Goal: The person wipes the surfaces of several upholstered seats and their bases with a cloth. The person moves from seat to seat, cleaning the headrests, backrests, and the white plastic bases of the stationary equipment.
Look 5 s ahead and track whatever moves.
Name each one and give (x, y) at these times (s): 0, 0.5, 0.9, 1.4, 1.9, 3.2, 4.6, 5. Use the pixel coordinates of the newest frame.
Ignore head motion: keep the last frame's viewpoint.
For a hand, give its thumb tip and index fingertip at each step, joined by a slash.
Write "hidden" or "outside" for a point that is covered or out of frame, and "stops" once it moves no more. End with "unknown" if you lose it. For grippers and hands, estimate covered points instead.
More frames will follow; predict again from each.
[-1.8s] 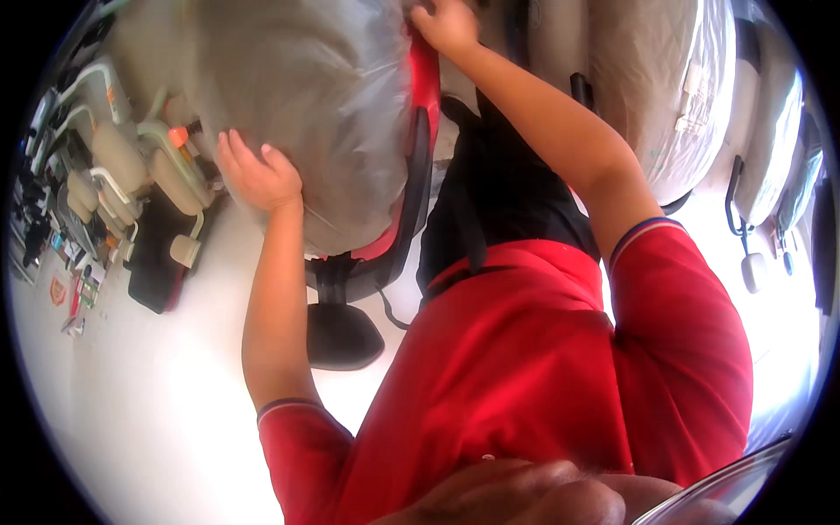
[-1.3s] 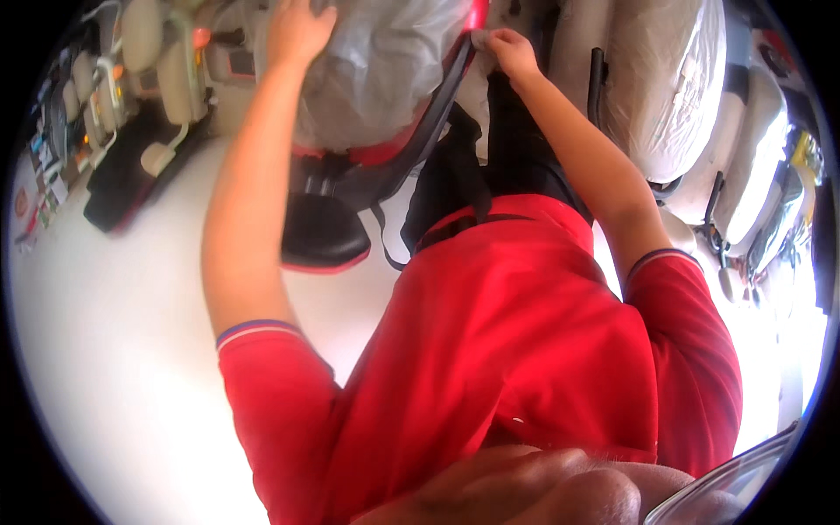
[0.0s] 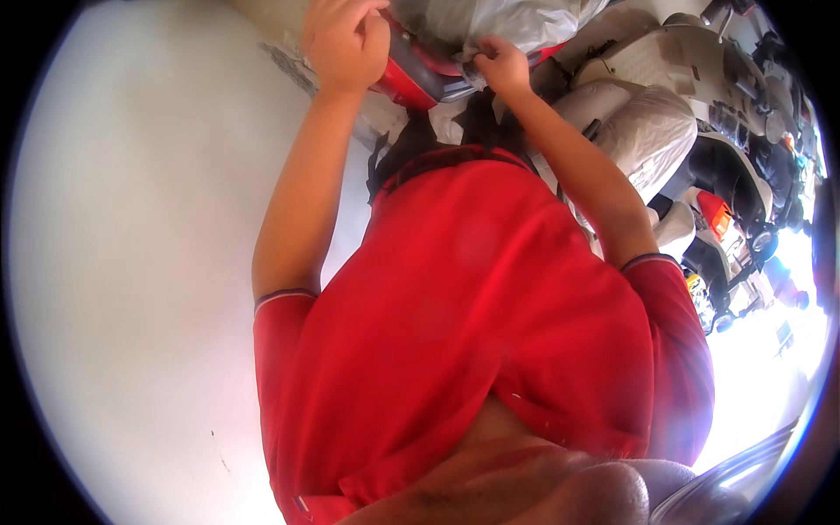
small grey cleaning cloth: (474, 60) (428, 26) (463, 63) (443, 73) (453, 66) (416, 101) (534, 68) (501, 76)
left hand: (376, 6)/(392, 1) (375, 1)/outside (374, 1)/outside (362, 3)/outside outside (347, 6)/outside (339, 7)/outside (334, 8)/outside
right hand: (479, 58)/(481, 42) (431, 20)/(429, 11) (463, 74)/(461, 61) (440, 84)/(444, 74) (454, 76)/(456, 63) (410, 105)/(416, 82) (522, 78)/(519, 75) (494, 87)/(495, 78)

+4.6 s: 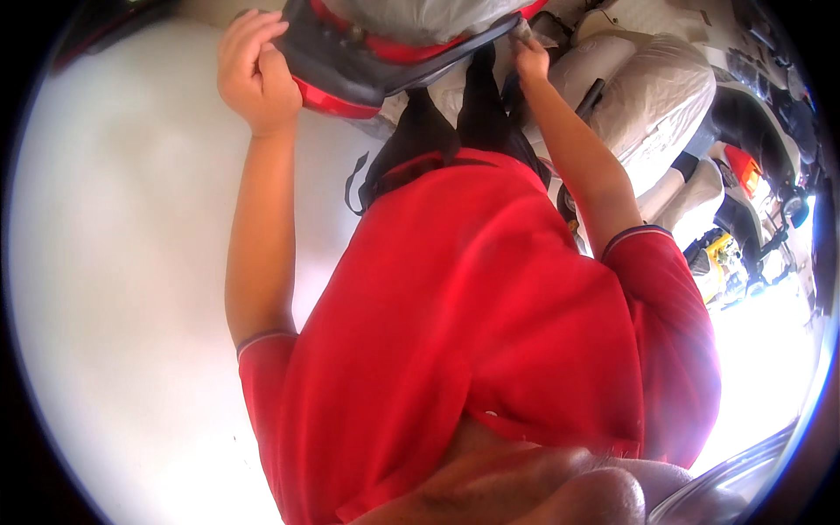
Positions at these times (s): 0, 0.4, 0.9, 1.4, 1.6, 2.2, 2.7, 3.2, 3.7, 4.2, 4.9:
small grey cleaning cloth: (522, 30) (486, 47) (528, 32) (486, 48) (486, 46) (551, 23) (422, 9) (372, 0) (409, 61) (367, 51) (269, 24)
left hand: (262, 46)/(284, 26) (257, 50)/(278, 28) (258, 50)/(279, 28) (256, 51)/(277, 28) (255, 49)/(277, 25) (256, 54)/(273, 29) (261, 58)/(276, 36) (321, 42)/(329, 27) (299, 59)/(311, 39) (309, 41)/(314, 10) (266, 2)/(274, 0)
right hand: (511, 44)/(508, 41) (480, 60)/(480, 50) (538, 32)/(534, 28) (496, 42)/(492, 36) (492, 44)/(492, 40) (541, 23)/(539, 15) (421, 33)/(411, 35) (367, 12)/(364, 13) (406, 75)/(410, 78) (375, 39)/(374, 54) (367, 59)/(370, 45)

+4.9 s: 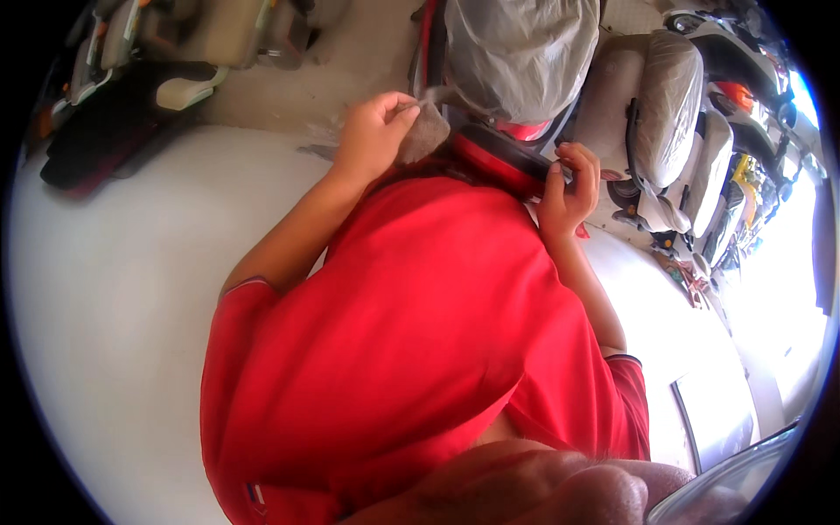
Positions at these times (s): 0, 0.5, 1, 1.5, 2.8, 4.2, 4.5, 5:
small grey cleaning cloth: (424, 131) (405, 117) (447, 6) hidden hidden outside (429, 40) (482, 135)
left hand: (414, 110)/(415, 106) (404, 103)/(409, 92) (441, 4)/(438, 0) (434, 5)/outside (417, 103)/(418, 90) (392, 9)/(377, 14) (424, 44)/(408, 45) (475, 136)/(472, 132)
right hand: (551, 163)/(555, 154) (537, 162)/(539, 159) (556, 176)/(554, 171) (560, 182)/(558, 177) (562, 187)/(560, 181) (568, 187)/(566, 177) stops

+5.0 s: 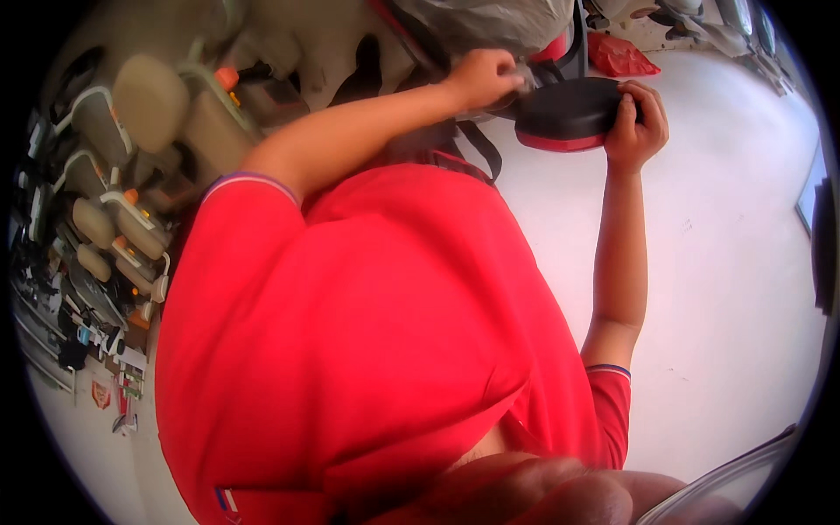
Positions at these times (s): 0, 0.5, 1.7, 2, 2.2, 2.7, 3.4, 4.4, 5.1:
small grey cleaning cloth: (520, 79) (619, 69) (590, 110) (434, 109) (398, 87) (291, 101) (232, 204) (261, 201) (258, 203)
left hand: (515, 84)/(510, 81) (611, 89)/(599, 73) (554, 120)/(552, 104) (413, 114)/(403, 109) (392, 97)/(378, 100) (296, 113)/(289, 122) (236, 212)/(234, 217) (259, 209)/(252, 212) (251, 210)/(249, 215)
right hand: (630, 95)/(625, 88) (645, 90)/(649, 74) (675, 123)/(670, 86) (660, 103)/(647, 80) (645, 85)/(632, 76) (644, 77)/(636, 72) (649, 73)/(641, 67) stops

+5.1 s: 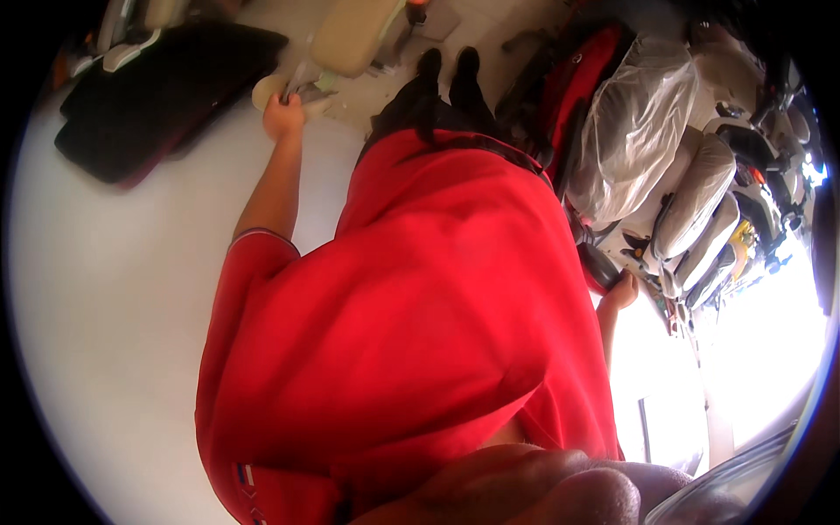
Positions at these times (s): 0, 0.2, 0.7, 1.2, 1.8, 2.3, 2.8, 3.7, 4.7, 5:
small grey cleaning cloth: (304, 94) (303, 92) (300, 85) (294, 81) (340, 74) (346, 70) (341, 76) (339, 100) (289, 101) (282, 87)
left hand: (295, 93)/(283, 93) (292, 94)/(278, 94) (288, 92)/(273, 91) (282, 93)/(267, 94) (329, 86)/(316, 76) (332, 82)/(322, 75) (330, 86)/(322, 81) (323, 108)/(322, 107) (290, 115)/(280, 111) (286, 95)/(273, 88)
right hand: (627, 275)/(624, 269) (626, 273)/(623, 268) (626, 271)/(623, 266) (624, 268)/(622, 263) (622, 266)/(619, 261) (621, 266)/(618, 263) (620, 266)/(616, 264) (623, 262)/(619, 260) (633, 262)/(631, 258) (641, 267)/(640, 266)

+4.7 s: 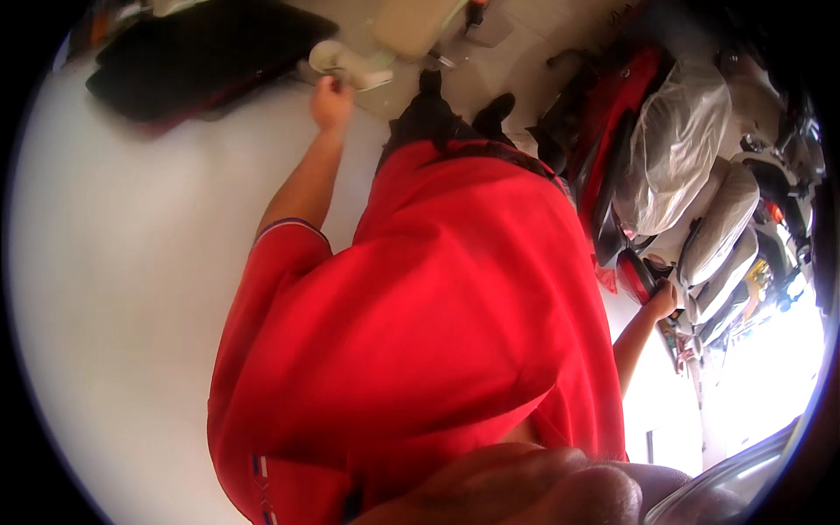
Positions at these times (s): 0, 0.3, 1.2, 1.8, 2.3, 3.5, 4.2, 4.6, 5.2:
small grey cleaning cloth: (344, 71) (338, 57) (392, 81) (323, 58) (373, 60) outside outside (588, 55) (530, 123)
left hand: (342, 85)/(332, 80) (341, 65)/(329, 56) (389, 95)/(379, 84) (331, 74)/(319, 74) (372, 61)/(364, 57) (581, 227)/(574, 203) (584, 234)/(595, 212) (419, 55)/(408, 37) (335, 78)/(335, 78)
right hand: (665, 280)/(662, 277) (672, 287)/(670, 287) (670, 289)/(668, 289) (668, 292)/(666, 290) (670, 172)/(685, 165) outside outside (590, 51)/(589, 59) (530, 127)/(530, 136)

